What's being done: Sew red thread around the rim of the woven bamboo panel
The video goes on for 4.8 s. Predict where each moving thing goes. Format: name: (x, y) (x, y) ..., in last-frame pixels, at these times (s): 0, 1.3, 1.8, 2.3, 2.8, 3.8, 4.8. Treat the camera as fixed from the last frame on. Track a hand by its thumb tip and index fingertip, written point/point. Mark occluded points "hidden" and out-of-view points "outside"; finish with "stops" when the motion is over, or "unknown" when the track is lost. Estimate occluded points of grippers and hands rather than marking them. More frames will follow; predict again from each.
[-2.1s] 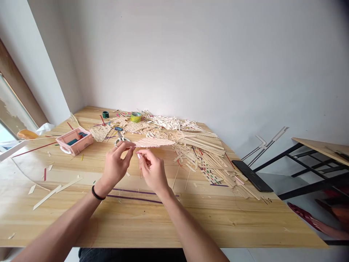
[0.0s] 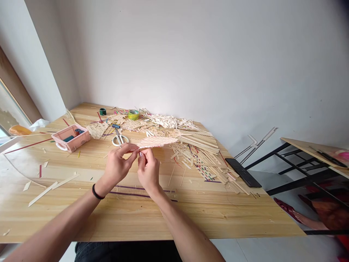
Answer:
woven bamboo panel: (155, 142) (154, 143) (154, 143) (154, 144) (155, 143) (153, 144) (147, 145)
sewing needle with red thread: (139, 151) (137, 150) (137, 150) (138, 150) (139, 150) (140, 152) (163, 139)
left hand: (137, 151)/(138, 151) (135, 148)/(136, 148) (135, 149)/(136, 148) (135, 149)/(135, 149) (136, 150)/(137, 150) (136, 150)/(139, 151) (141, 156)/(145, 158)
right hand: (141, 153)/(139, 158) (138, 153)/(136, 156) (138, 153)/(137, 156) (138, 154)/(137, 158) (141, 153)/(138, 157) (139, 152)/(140, 159) (165, 137)/(161, 141)

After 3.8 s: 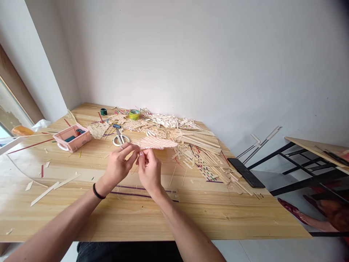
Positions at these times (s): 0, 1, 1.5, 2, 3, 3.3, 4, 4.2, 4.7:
sewing needle with red thread: (140, 151) (163, 139) hidden hidden (137, 149) stops
left hand: (137, 150)/(139, 151) (142, 156)/(145, 158) (140, 154)/(143, 155) (138, 150)/(138, 149) (135, 146)/(136, 146) stops
right hand: (140, 152)/(140, 159) (165, 137)/(162, 141) unknown

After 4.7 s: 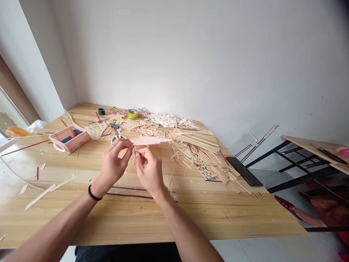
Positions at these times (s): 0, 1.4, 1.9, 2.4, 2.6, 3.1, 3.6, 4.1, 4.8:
woven bamboo panel: (149, 140) (142, 144) (145, 146) (146, 143) (143, 141) (149, 141) stops
sewing needle with red thread: (135, 150) (150, 145) (175, 141) (236, 130) (151, 142) (136, 148) (137, 149) stops
left hand: (132, 147)/(134, 148) (142, 157)/(143, 157) (141, 157)/(143, 158) (136, 150)/(138, 150) (133, 147)/(136, 147) (133, 148)/(135, 147) (133, 148)/(135, 148) (134, 148)/(136, 148) (135, 150)/(138, 150)
right hand: (136, 154)/(136, 158) (152, 144)/(149, 146) unknown

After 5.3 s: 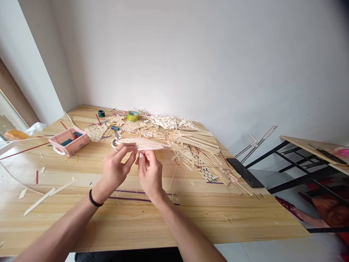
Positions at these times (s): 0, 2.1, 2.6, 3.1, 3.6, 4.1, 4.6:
sewing needle with red thread: (140, 153) (248, 160) (191, 175) (154, 184) (190, 93) (170, 90) (182, 56)
left hand: (135, 152)/(138, 151) (138, 154)/(141, 154) (139, 158)/(144, 157) (138, 159)/(145, 157) (142, 162)/(148, 163) (143, 163)/(148, 165) (138, 158)/(143, 159)
right hand: (140, 154)/(139, 156) (242, 161)/(224, 177) unknown

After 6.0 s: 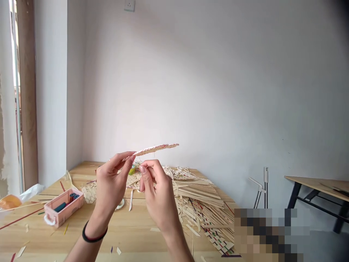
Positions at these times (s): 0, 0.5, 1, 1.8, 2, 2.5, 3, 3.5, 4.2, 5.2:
woven bamboo panel: (154, 149) (160, 165) (169, 168) (169, 169) (169, 168) (157, 161) (150, 157) (141, 153) (128, 157) (144, 184)
sewing needle with red thread: (140, 165) (141, 171) (145, 170) (144, 171) (145, 170) (149, 169) (147, 168) (154, 168) (320, 217) (172, 168)
left hand: (134, 158)/(135, 157) (139, 163)/(137, 163) (142, 167)/(141, 165) (141, 166)/(140, 165) (141, 167)/(141, 167) (143, 173)/(146, 170) (141, 171)/(144, 168) (148, 175)/(154, 175) (131, 161)/(134, 161) (139, 165)/(139, 167)
right hand: (142, 167)/(139, 172) (143, 174)/(140, 173) (146, 172)/(143, 172) (146, 175)/(143, 172) (146, 175)/(143, 172) (149, 173)/(147, 177) (149, 171)/(145, 175) (157, 170)/(154, 171) (298, 200)/(293, 211) (174, 167)/(174, 166)

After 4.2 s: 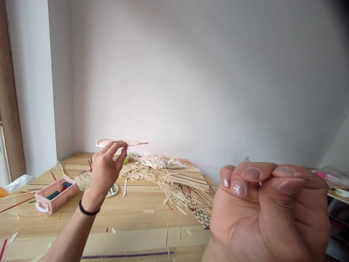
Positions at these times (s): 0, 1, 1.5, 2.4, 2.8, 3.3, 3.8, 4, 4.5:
woven bamboo panel: (122, 143) (139, 169) (148, 150) (154, 151) (154, 151) (152, 150) (135, 147) (135, 146) (137, 153)
sewing needle with red thread: (292, 178) (166, 151) (141, 154) (144, 154) (144, 153) (140, 152) (147, 151) (148, 152) (244, 164)
left hand: (125, 147)/(129, 147) (133, 152)/(133, 154) (137, 150)/(135, 149) (138, 151)/(138, 152) (140, 153)/(139, 154) (137, 151)/(137, 152) (143, 155)/(147, 155) (146, 158)/(150, 158) (138, 155)/(140, 156)
right hand: (276, 166)/(271, 176) (169, 149)/(168, 149) (141, 156)/(140, 158) (145, 156)/(144, 160) (145, 155)/(143, 158) (141, 156)/(139, 154) (153, 153)/(149, 152) (151, 154)/(149, 156) (242, 160)/(235, 168)

